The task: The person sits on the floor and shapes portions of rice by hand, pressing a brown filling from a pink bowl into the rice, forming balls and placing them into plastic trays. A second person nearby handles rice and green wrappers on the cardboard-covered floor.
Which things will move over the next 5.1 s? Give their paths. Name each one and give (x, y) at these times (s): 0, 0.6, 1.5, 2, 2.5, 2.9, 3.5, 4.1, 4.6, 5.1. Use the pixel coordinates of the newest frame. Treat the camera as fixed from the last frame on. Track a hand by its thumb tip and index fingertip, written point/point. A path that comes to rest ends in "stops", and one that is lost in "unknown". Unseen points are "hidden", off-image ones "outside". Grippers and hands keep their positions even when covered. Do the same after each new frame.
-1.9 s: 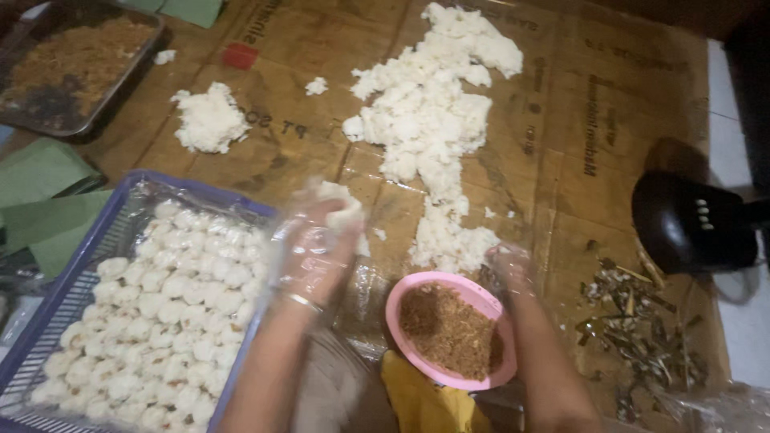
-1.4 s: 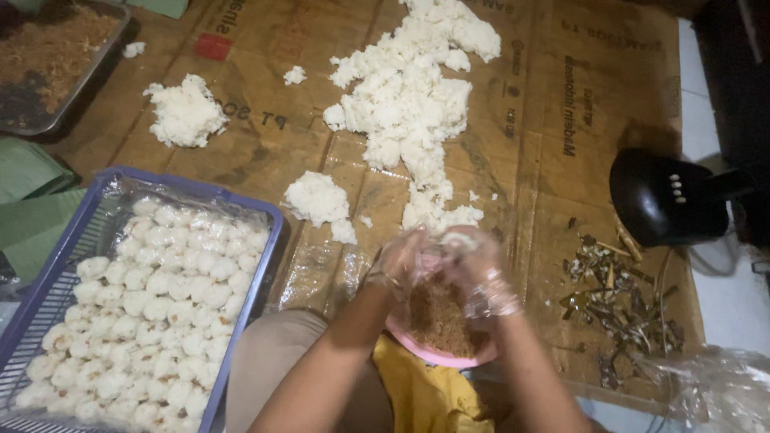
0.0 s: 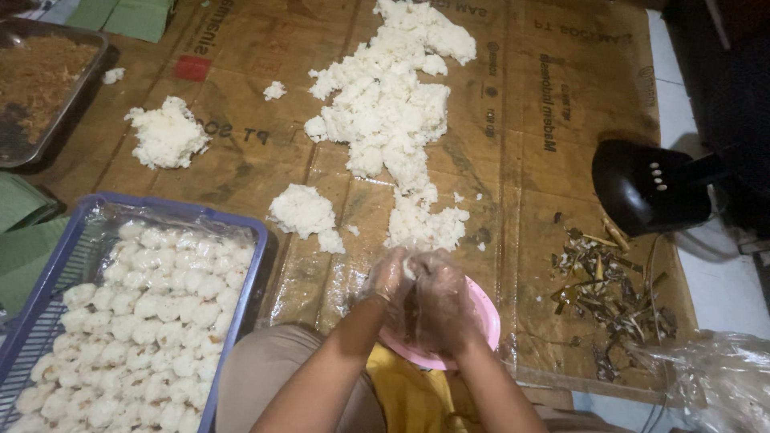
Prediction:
left hand: (407, 256)/(414, 252) (411, 249)/(417, 250) (398, 223)/(395, 228) (289, 211)/(292, 210) (212, 276)/(202, 279) (361, 231)/(351, 212) (404, 251)/(404, 236) (408, 245)/(397, 238) (407, 231)/(408, 231) (391, 224)/(424, 232)
right hand: (420, 274)/(413, 260) (388, 294)/(387, 276) (400, 251)/(396, 240) (424, 257)/(423, 249) (466, 244)/(468, 209) (464, 234)/(461, 230) (458, 248)/(447, 224) (463, 223)/(460, 222) (456, 243)/(447, 232) (389, 290)/(392, 259)

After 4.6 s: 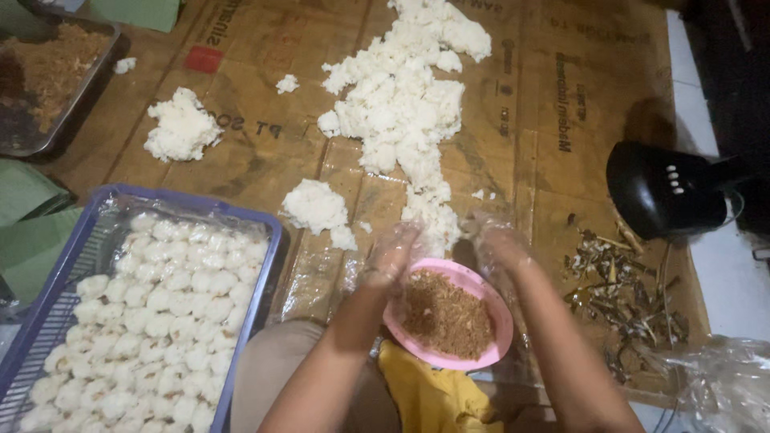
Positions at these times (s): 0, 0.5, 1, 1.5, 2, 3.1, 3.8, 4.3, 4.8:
white rice ball: hidden (415, 255) (417, 244) (429, 264) (430, 255) hidden hidden hidden hidden
left hand: (417, 228)/(418, 229) (402, 222)/(435, 230) (423, 240)/(416, 231) (434, 250)/(438, 239) (425, 250)/(431, 234) (420, 227)/(420, 240) (411, 228)/(415, 231) (406, 222)/(420, 231) (278, 197)/(268, 195)
right hand: (467, 242)/(457, 230) (401, 288)/(404, 257) (398, 313)/(417, 301) (442, 263)/(441, 258) (453, 284)/(449, 278) (426, 239)/(423, 243) (414, 261)/(413, 256) (419, 249)/(415, 235) (454, 247)/(461, 249)

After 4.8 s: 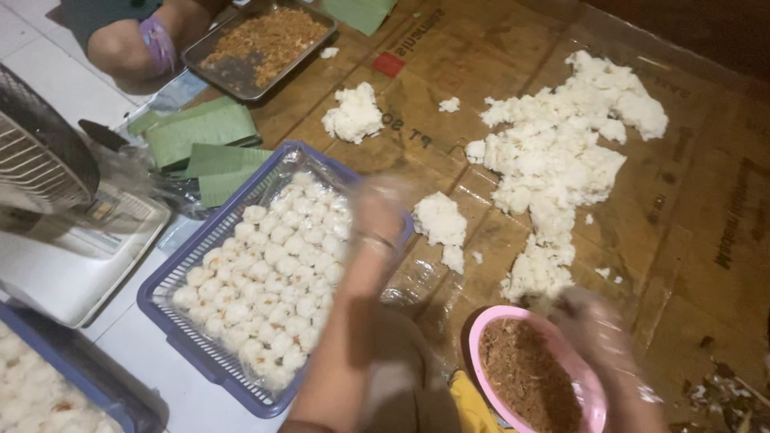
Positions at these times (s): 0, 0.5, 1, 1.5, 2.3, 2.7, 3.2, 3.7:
white rice ball: hidden hidden hidden (502, 302) (506, 296) (517, 317) (524, 311) (519, 320)
left hand: (401, 198)/(392, 193) (338, 237)/(317, 223) (533, 277)/(536, 263) (511, 262)/(525, 278) (508, 290)/(504, 282) (523, 305)/(532, 297) (518, 305)/(533, 295) (517, 290)/(528, 292)
right hand: (550, 312)/(556, 317) (560, 315)/(578, 298) (556, 307)/(559, 308) (518, 319)/(510, 308) (519, 340)/(513, 344) (539, 316)/(536, 313) (536, 332)/(536, 331) (523, 335)/(525, 316)

